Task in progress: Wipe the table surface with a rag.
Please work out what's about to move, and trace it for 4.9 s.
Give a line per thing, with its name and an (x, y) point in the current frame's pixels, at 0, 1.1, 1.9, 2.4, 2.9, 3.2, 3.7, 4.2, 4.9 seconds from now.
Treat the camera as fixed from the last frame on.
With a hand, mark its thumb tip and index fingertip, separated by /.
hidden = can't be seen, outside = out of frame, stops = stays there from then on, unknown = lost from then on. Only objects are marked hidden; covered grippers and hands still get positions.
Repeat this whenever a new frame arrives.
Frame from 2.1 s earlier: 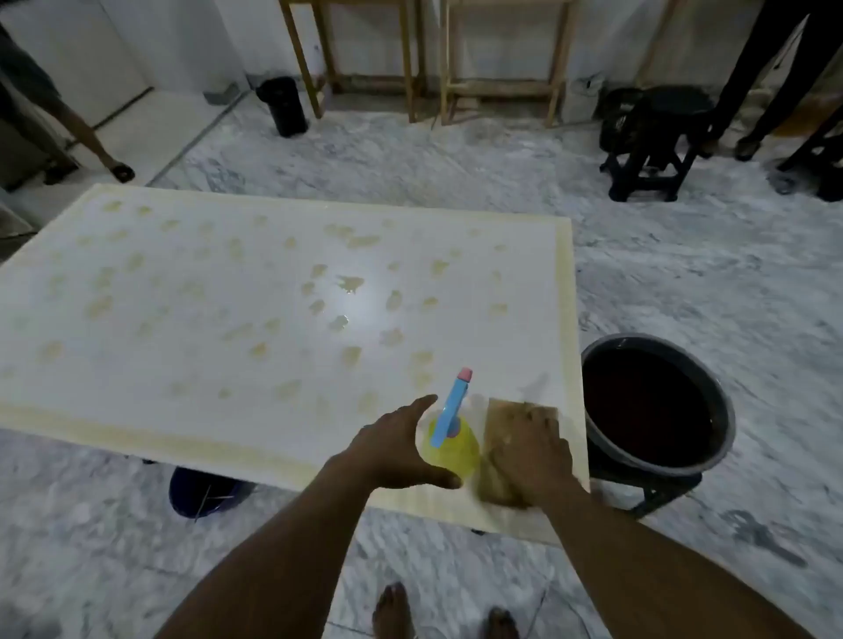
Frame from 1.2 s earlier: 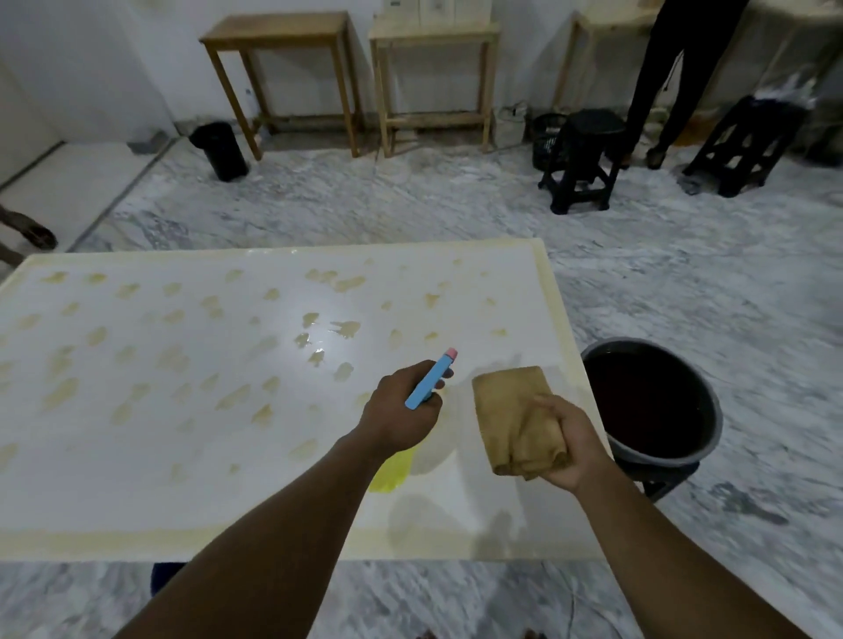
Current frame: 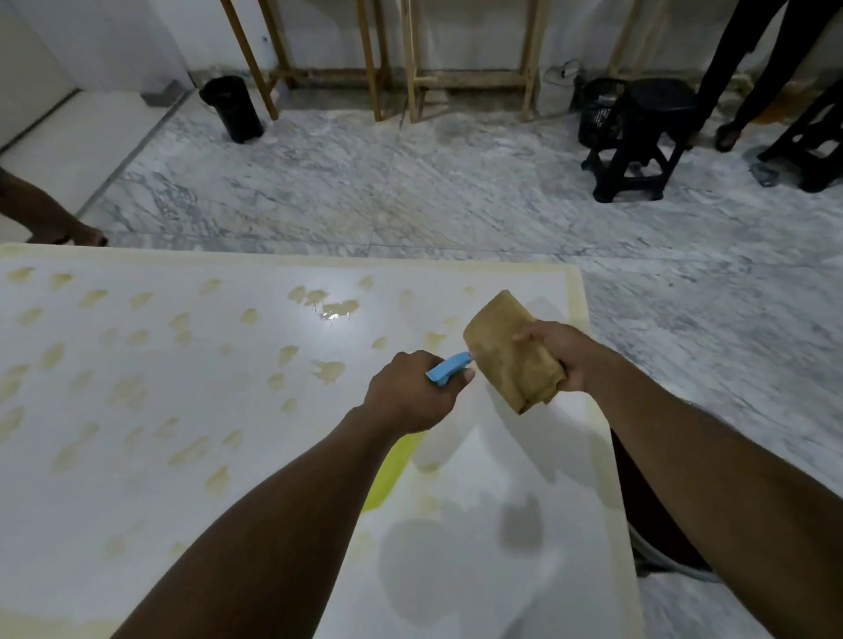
yellow spray bottle with blue trigger head: (406, 437) (310, 595) (302, 422) (271, 491) (131, 631) (171, 482) (212, 435) (149, 563) (264, 397)
folded tan rag: (512, 350) (438, 567) (453, 281) (405, 441) (330, 579) (365, 332) (381, 326) (306, 546) (465, 276)
left hand: (471, 365)/(442, 393) (373, 483)/(379, 478) (346, 341)/(351, 342) (320, 398)/(330, 390) (195, 507)/(221, 484) (228, 383)/(244, 377) (258, 358)/(269, 361) (208, 459)/(232, 440) (320, 325)/(327, 324)
right hand: (514, 338)/(509, 340) (437, 574)/(413, 554) (452, 294)/(446, 280) (400, 478)/(381, 443) (337, 564)/(340, 545) (371, 326)/(365, 319) (378, 350)/(370, 331) (307, 569)/(292, 535) (476, 293)/(472, 282)

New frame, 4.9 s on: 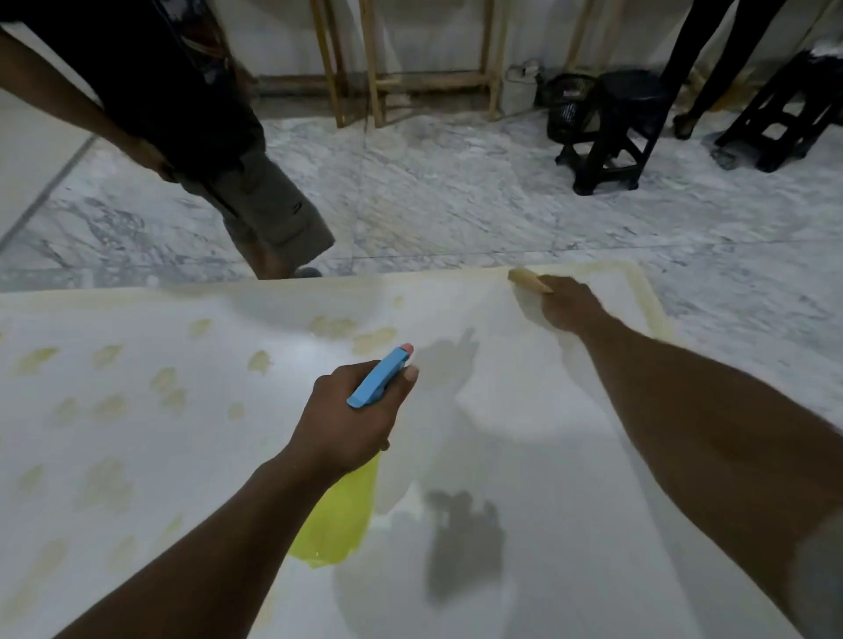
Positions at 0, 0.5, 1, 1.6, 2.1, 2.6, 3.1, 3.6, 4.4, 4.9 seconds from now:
yellow spray bottle with blue trigger head: (350, 477) (348, 524) outside outside (170, 495) outside outside (24, 510) outside outside
folded tan rag: (532, 281) (475, 413) outside (383, 351) (384, 330) (337, 572) outside (304, 268) (277, 574) outside
left hand: (412, 364)/(417, 361) (414, 407)/(418, 396) outside (168, 473)/(160, 499) (226, 386)/(232, 409) (86, 601)/(106, 583) outside (108, 384)/(119, 386) outside/(17, 581) outside
right hand: (546, 299)/(534, 287) (468, 450)/(445, 416) outside (372, 346)/(372, 347) (382, 361)/(366, 341) (329, 635)/(305, 579) outside (321, 282)/(309, 276) outside/(247, 590) outside

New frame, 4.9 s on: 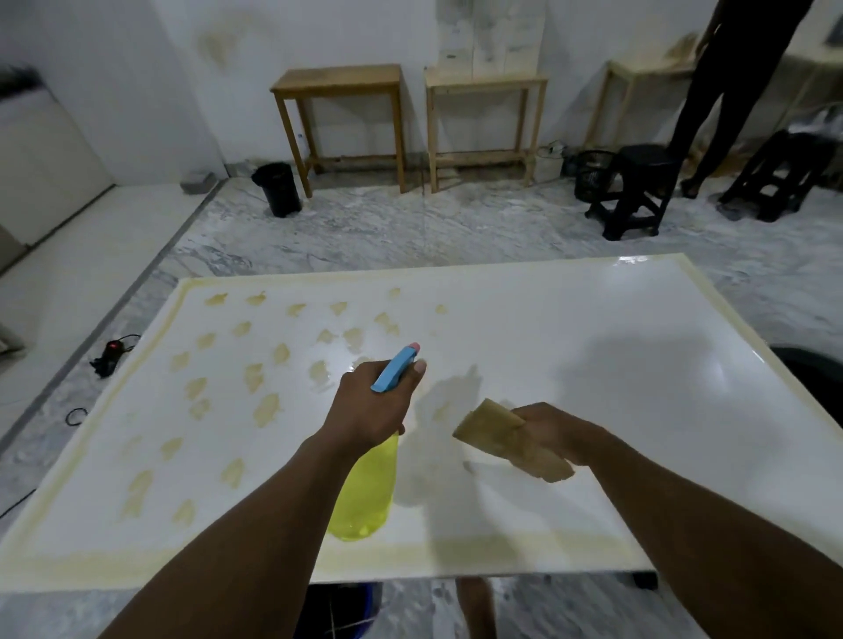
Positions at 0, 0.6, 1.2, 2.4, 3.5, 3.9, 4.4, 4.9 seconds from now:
yellow spray bottle with blue trigger head: (375, 456) (440, 308) (430, 330) (330, 359) (262, 511) (254, 459) (289, 332) (277, 362)
folded tan rag: (511, 439) (522, 248) (501, 319) (440, 244) (429, 473) (417, 441) (389, 249) (396, 327)
left hand: (419, 356)/(424, 348) (468, 255)/(467, 268) (458, 279)/(455, 290) (366, 298)/(356, 322) (319, 416)/(325, 423) (310, 368)/(314, 381) (320, 280)/(322, 280) (310, 306)/(311, 312)
right hand: (518, 436)/(514, 444) (536, 255)/(525, 255) (497, 337)/(482, 334) (444, 249)/(447, 253) (432, 513)/(407, 484) (419, 435)/(416, 435) (401, 255)/(394, 254) (397, 349)/(382, 337)

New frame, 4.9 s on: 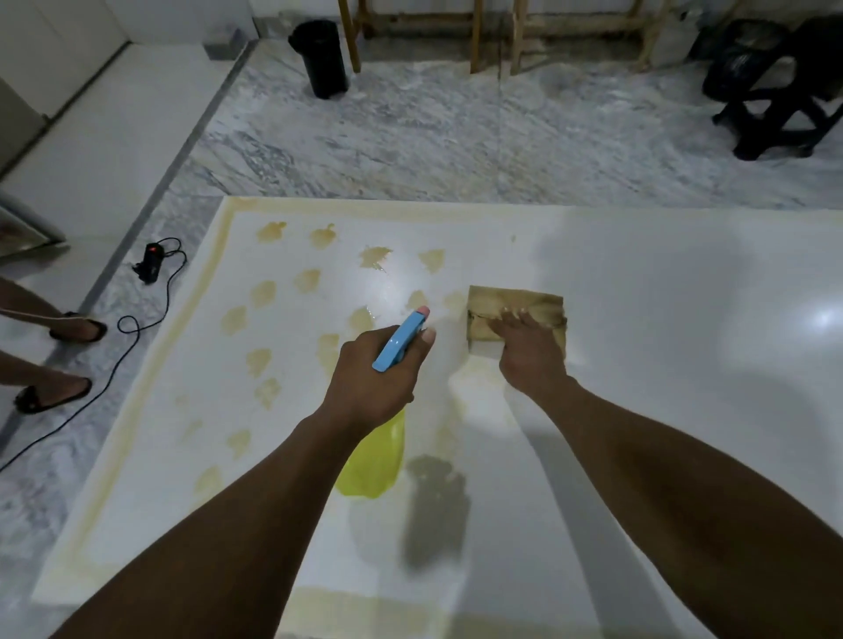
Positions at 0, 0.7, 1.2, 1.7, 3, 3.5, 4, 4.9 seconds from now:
yellow spray bottle with blue trigger head: (382, 423) outside (332, 393) (342, 377) (229, 444) (277, 401) outside (222, 393)
folded tan rag: (516, 319) (491, 599) (517, 200) (511, 279) (443, 214) (448, 300) (404, 537) (400, 205)
left hand: (433, 326)/(434, 336) (304, 603)/(318, 594) (381, 290)/(372, 321) (391, 293)/(381, 319) (286, 334)/(299, 348) (328, 309)/(337, 315) (154, 551)/(189, 530) (261, 289)/(271, 314)
right hand: (516, 352)/(492, 328) (493, 616)/(483, 612) (534, 212)/(522, 216) (502, 300)/(491, 284) (465, 231)/(450, 230) (445, 324)/(425, 301) (395, 570)/(369, 536) (415, 213)/(413, 221)

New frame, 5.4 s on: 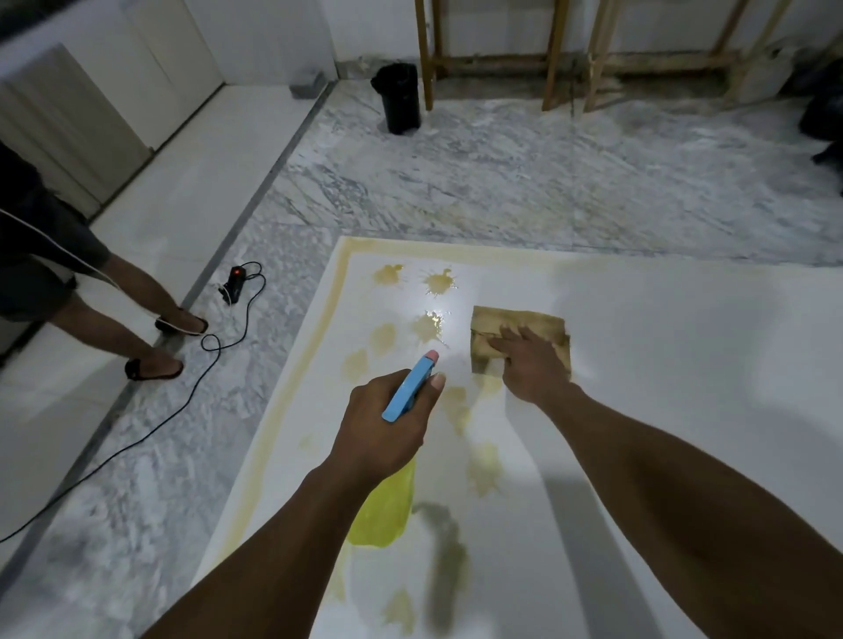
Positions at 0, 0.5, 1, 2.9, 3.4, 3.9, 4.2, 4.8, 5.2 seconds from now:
yellow spray bottle with blue trigger head: (391, 468) outside outside (99, 588) (231, 399) (194, 461) outside (54, 565) (167, 399)
folded tan rag: (520, 340) (488, 601) (481, 586) (433, 521) (439, 262) (415, 406) (358, 583) (337, 512) (386, 236)
left hand: (436, 374)/(426, 387) (312, 628)/(312, 623) (268, 547)/(297, 524) (179, 480)/(194, 493) (281, 322)/(283, 343) (251, 383)/(261, 393) (128, 550)/(131, 572) (112, 470)/(147, 468) (219, 320)/(219, 342)
right hand: (515, 363)/(488, 339) outside/(450, 595) (483, 561)/(477, 556) (431, 501)/(435, 488) (438, 280)/(436, 268) (402, 434)/(392, 402) (339, 626)/(332, 572) (331, 505)/(348, 484) (394, 249)/(391, 241)

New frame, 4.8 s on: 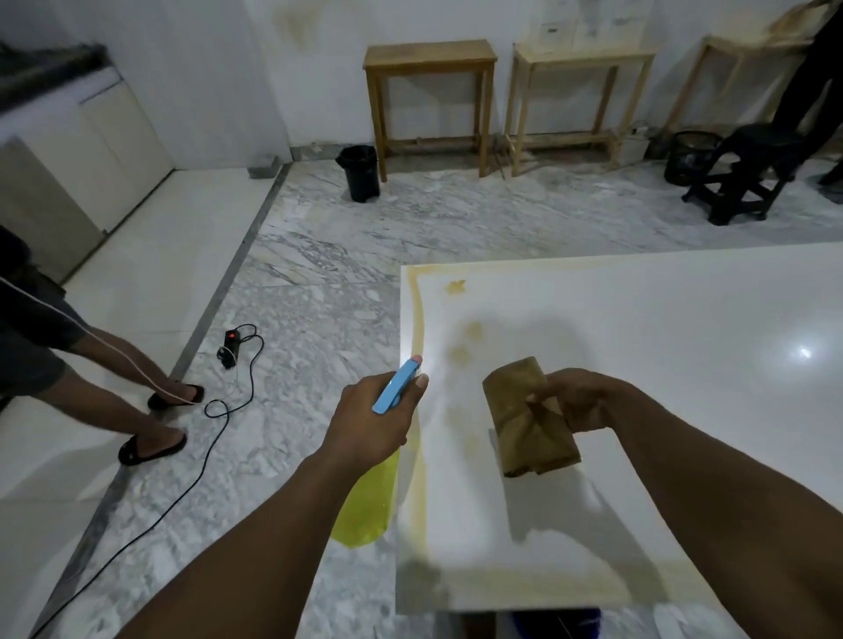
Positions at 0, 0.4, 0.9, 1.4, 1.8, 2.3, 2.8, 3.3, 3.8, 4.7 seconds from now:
yellow spray bottle with blue trigger head: (374, 466) (383, 357) (381, 383) (350, 522) (325, 519) (369, 370) (358, 379) (331, 512) (335, 521) (396, 379)
folded tan rag: (528, 418) (473, 244) (477, 308) (498, 466) (507, 454) (460, 257) (453, 305) (478, 465) (509, 462) (510, 333)
left hand: (422, 374)/(415, 388) (411, 294)/(401, 317) (406, 324)/(400, 337) (397, 427)/(389, 449) (379, 414)/(371, 440) (398, 303)/(388, 329) (380, 319)/(371, 343) (380, 423)/(366, 448) (395, 425)/(385, 445) (426, 318)/(414, 337)
right hand: (532, 405)/(523, 402) (483, 251)/(476, 247) (468, 321)/(458, 312) (491, 498)/(466, 465) (523, 449)/(504, 450) (468, 257)/(459, 262) (455, 321)/(435, 310) (472, 495)/(452, 459) (523, 451)/(498, 452) (509, 357)/(490, 336)

